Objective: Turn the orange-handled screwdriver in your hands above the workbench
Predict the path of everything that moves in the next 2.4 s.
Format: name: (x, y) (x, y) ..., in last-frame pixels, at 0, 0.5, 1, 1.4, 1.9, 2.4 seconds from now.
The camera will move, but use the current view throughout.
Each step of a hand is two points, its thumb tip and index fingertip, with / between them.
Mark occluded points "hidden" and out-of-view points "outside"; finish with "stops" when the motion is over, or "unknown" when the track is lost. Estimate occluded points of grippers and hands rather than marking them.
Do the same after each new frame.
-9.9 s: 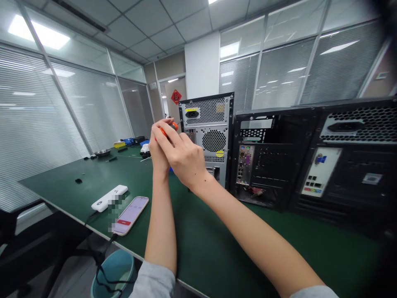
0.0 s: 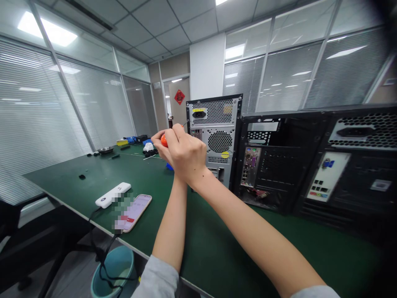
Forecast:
orange-handled screwdriver: (168, 138) (169, 135) (172, 132) stops
right hand: (159, 137)/(168, 140) (159, 137)/(170, 140) (170, 136)/(175, 133) (177, 136)/(164, 127) (181, 141)/(158, 126) (179, 139)/(164, 130)

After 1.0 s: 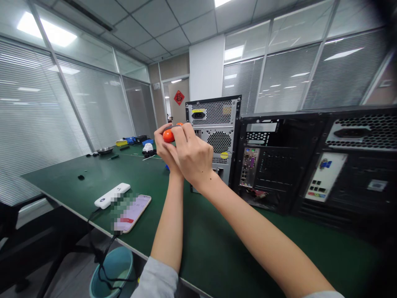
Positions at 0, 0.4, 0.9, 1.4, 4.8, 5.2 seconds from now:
right hand: (169, 137)/(174, 134) (176, 137)/(163, 128) (180, 142)/(157, 127) (178, 139)/(163, 131) (161, 145)/(155, 133) (169, 145)/(159, 131)

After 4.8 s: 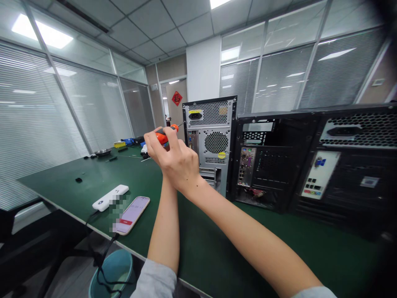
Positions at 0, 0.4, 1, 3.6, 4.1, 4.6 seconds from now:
right hand: (157, 146)/(151, 135) (165, 146)/(155, 133) (169, 144)/(158, 129) (156, 140)/(165, 144) (157, 139)/(167, 143) (167, 141)/(169, 141)

